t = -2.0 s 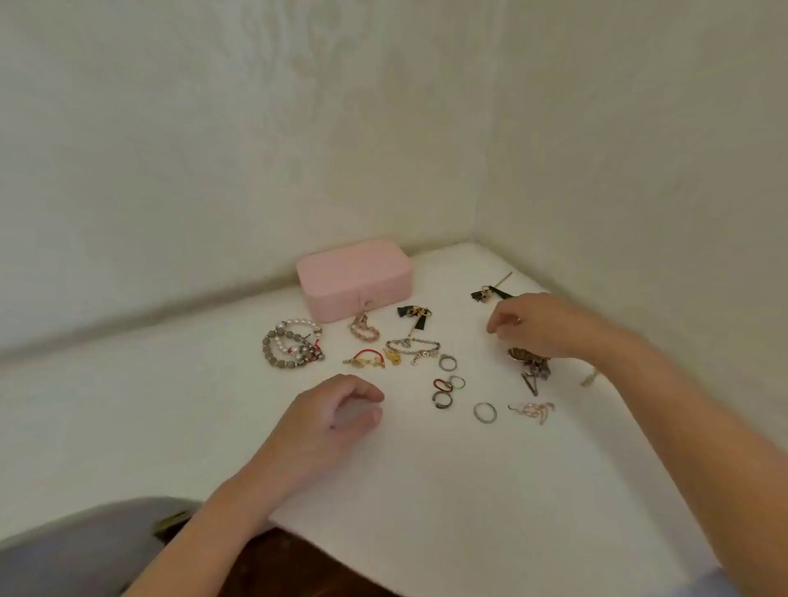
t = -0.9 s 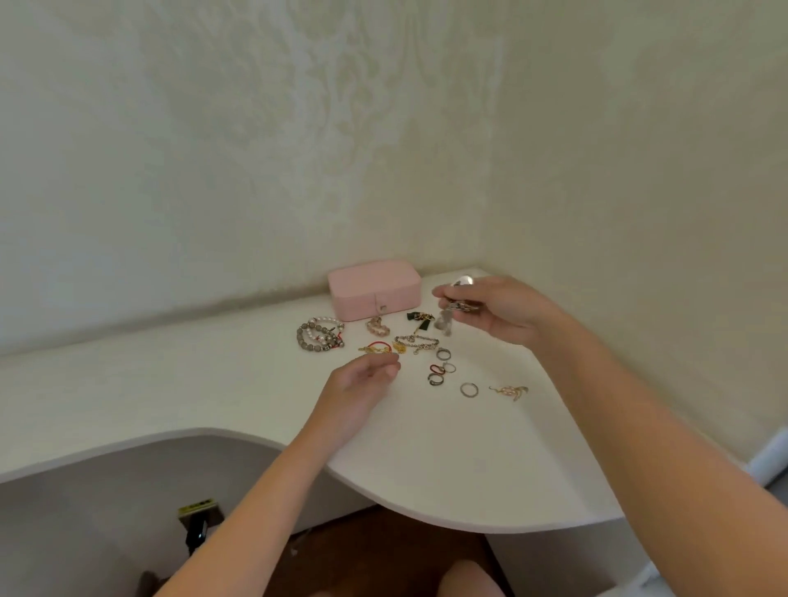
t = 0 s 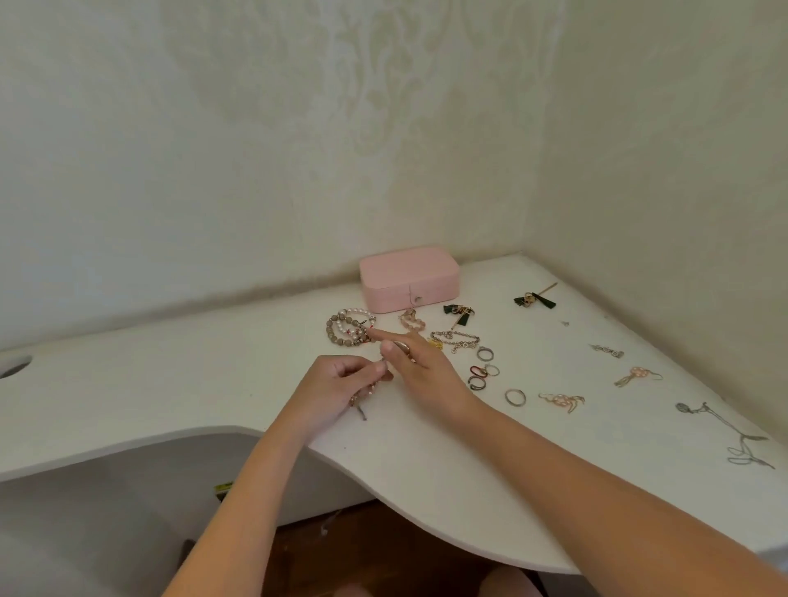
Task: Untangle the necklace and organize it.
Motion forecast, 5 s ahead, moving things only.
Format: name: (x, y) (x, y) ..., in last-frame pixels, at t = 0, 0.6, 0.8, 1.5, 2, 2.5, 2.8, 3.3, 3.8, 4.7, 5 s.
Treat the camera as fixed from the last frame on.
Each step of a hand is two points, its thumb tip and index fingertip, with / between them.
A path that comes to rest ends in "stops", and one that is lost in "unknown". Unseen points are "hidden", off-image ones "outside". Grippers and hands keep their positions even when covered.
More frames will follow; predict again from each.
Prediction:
tangled bunch of necklaces: (366, 390) (405, 359) (424, 347) (420, 349) (418, 356) (427, 382) stops
left hand: (386, 359)/(391, 378) (408, 362)/(410, 360) (415, 352)/(420, 347) (411, 346)/(408, 349) (420, 358)/(404, 355) (441, 368)/(430, 360) (431, 364)/(420, 357) (417, 357)/(418, 360) (410, 355)/(415, 355) (429, 359)/(427, 359) (423, 357)/(421, 362)
right hand: (384, 342)/(367, 333) (432, 330)/(434, 328) (448, 321)/(446, 341) (438, 316)/(434, 332) (442, 313)/(439, 321) (431, 324)/(435, 332) (424, 368)/(436, 345) (433, 357)/(419, 351) (427, 378)/(418, 362) (428, 348)/(426, 350) (431, 370)/(422, 361)

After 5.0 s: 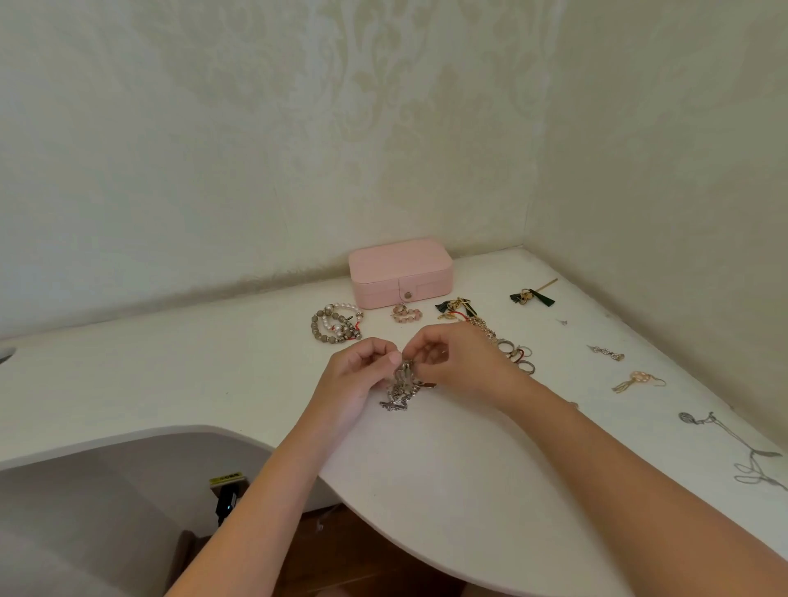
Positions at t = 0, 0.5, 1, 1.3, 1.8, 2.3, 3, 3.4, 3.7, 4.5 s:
tangled bunch of necklaces: (404, 385) (398, 368) (415, 362) (419, 358) (405, 350) (375, 350) (404, 375) (427, 372) (422, 374) (404, 372)
left hand: (404, 356)/(402, 363) (366, 335)/(371, 345) (373, 333)/(373, 370) (385, 347)/(370, 359) (372, 313)/(358, 347) (340, 329)/(325, 335) (369, 349)/(371, 332) (409, 387)/(406, 346) (407, 398)/(391, 349) (409, 397)/(387, 346)
right hand: (414, 371)/(403, 362) (422, 340)/(417, 341) (447, 321)/(442, 320) (448, 325)/(443, 325) (441, 311)/(443, 325) (415, 328)/(419, 334) (452, 353)/(443, 356) (463, 346)/(462, 346) (465, 343)/(459, 348) (423, 359)/(416, 357)

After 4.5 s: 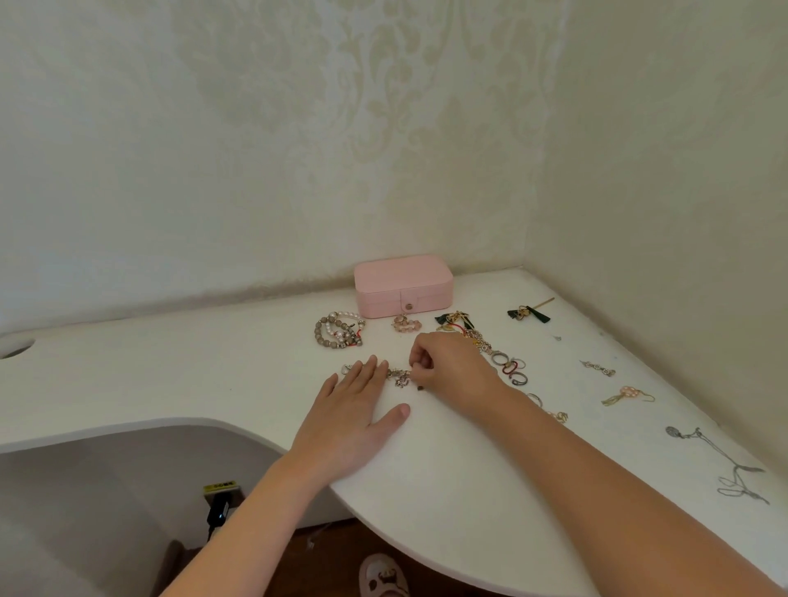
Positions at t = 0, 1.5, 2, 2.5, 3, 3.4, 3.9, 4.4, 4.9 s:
tangled bunch of necklaces: (400, 377) (433, 382) (435, 380) (411, 379) (400, 371) (406, 357) (423, 367) (410, 364) (418, 369)
left hand: (404, 399)/(386, 352) (418, 370)/(423, 377) (425, 379)/(434, 370) (397, 348)/(397, 365) (364, 340)/(379, 352) (343, 338)/(360, 348) (411, 354)/(418, 342) (397, 339)/(403, 346) (398, 340)/(400, 338)
right hand: (419, 365)/(413, 364) (420, 331)/(423, 338) (427, 319)/(428, 325) (408, 342)/(415, 350) (414, 352)/(410, 351) (426, 326)/(413, 333) (413, 327)/(405, 318) (430, 320)/(421, 312) (424, 320)/(420, 315)

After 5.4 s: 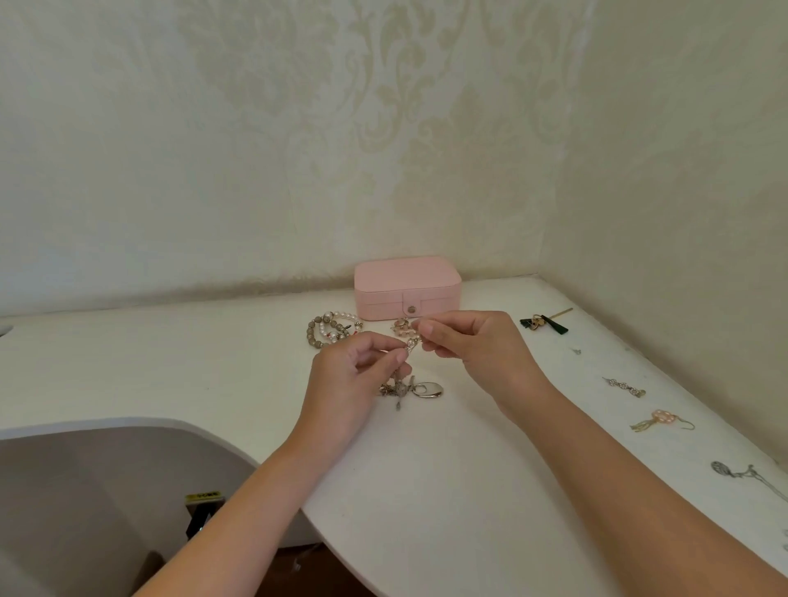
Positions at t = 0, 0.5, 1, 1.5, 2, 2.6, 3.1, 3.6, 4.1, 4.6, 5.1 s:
left hand: (404, 352)/(407, 349) (395, 344)/(399, 343) (390, 335)/(385, 367) (409, 350)/(413, 341) (399, 341)/(402, 349) (386, 336)/(396, 353) (393, 341)/(403, 355) (388, 344)/(396, 365) (385, 354)/(391, 372) (414, 353)/(409, 362) (398, 349)/(402, 344)
right hand: (419, 323)/(413, 324) (412, 350)/(408, 335) (421, 342)/(436, 338) (414, 334)/(412, 334) (414, 338)/(396, 334) (405, 344)/(397, 344) (400, 344)/(403, 338) (404, 341)/(405, 347) (400, 353)/(400, 361) (410, 350)/(409, 360) (423, 339)/(423, 351)

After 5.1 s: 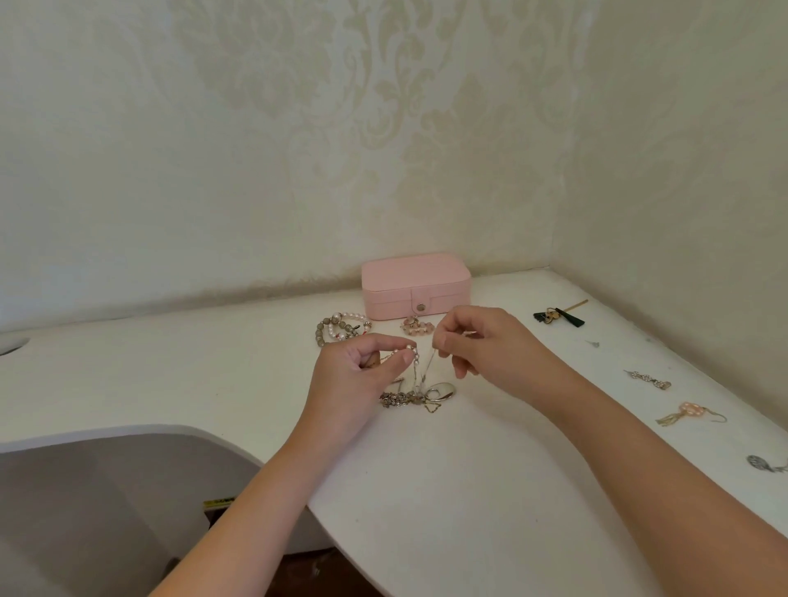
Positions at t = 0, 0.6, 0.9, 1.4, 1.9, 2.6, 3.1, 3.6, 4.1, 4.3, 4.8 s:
tangled bunch of necklaces: (415, 394) (409, 393) (412, 393) (481, 369) (495, 389) (426, 402) (445, 391) (434, 393) (413, 404) (423, 400) (438, 380)
left hand: (409, 348)/(412, 343) (377, 329)/(382, 359) (406, 322)/(425, 341) (379, 203)/(382, 233) (338, 300)/(352, 265) (307, 372)/(309, 352) (387, 403)/(394, 363) (368, 408)/(357, 362) (368, 408)/(355, 361) (368, 408)/(355, 362) (360, 402)/(345, 358)
right hand: (434, 337)/(434, 349) (477, 334)/(476, 349) (420, 359)/(408, 334) (488, 298)/(468, 303) (444, 332)/(468, 366) (432, 382)/(432, 388) (443, 354)/(446, 366) (455, 366)/(498, 376) (420, 397)/(420, 400) (444, 388)/(439, 389) (512, 344)/(515, 354)

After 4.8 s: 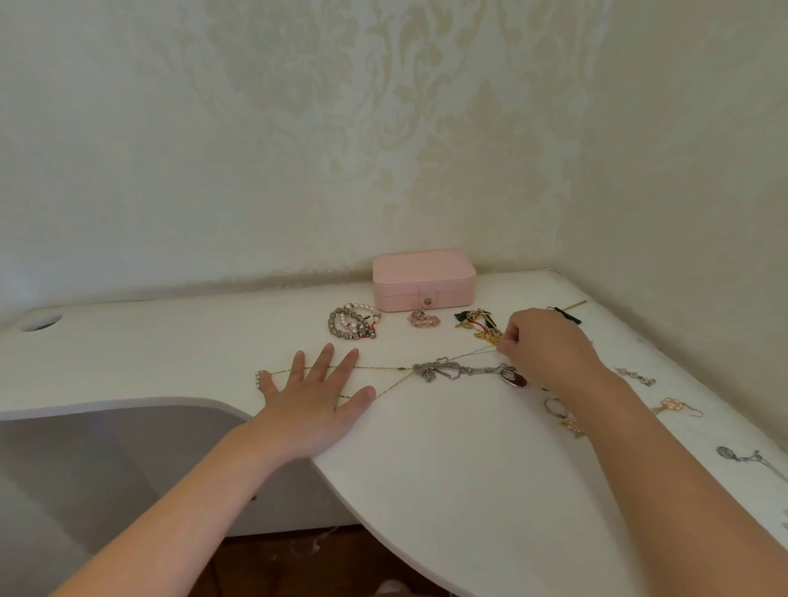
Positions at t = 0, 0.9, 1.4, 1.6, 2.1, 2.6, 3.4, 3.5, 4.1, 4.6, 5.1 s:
tangled bunch of necklaces: (441, 369) (429, 380) (442, 381) (449, 372) (443, 374) (447, 370) (463, 365) (468, 367) (479, 371) (488, 367) (437, 380)
left hand: (369, 386)/(356, 346) (430, 387)/(413, 343) (434, 389)/(423, 346) (435, 386)/(423, 343) (429, 361)/(431, 363) (405, 341)/(411, 352) (413, 337)/(413, 348) (427, 345)/(421, 353) (352, 321)/(357, 335) (301, 325)/(307, 325) (343, 340)/(345, 313)
right hand: (511, 339)/(513, 349) (421, 362)/(419, 357) (420, 360)/(435, 363) (430, 348)/(434, 346) (431, 362)/(417, 354) (439, 336)/(433, 336) (460, 326)/(453, 330) (461, 321)/(455, 326) (464, 350)/(465, 350) (460, 339)/(459, 339) (450, 376)/(447, 375)

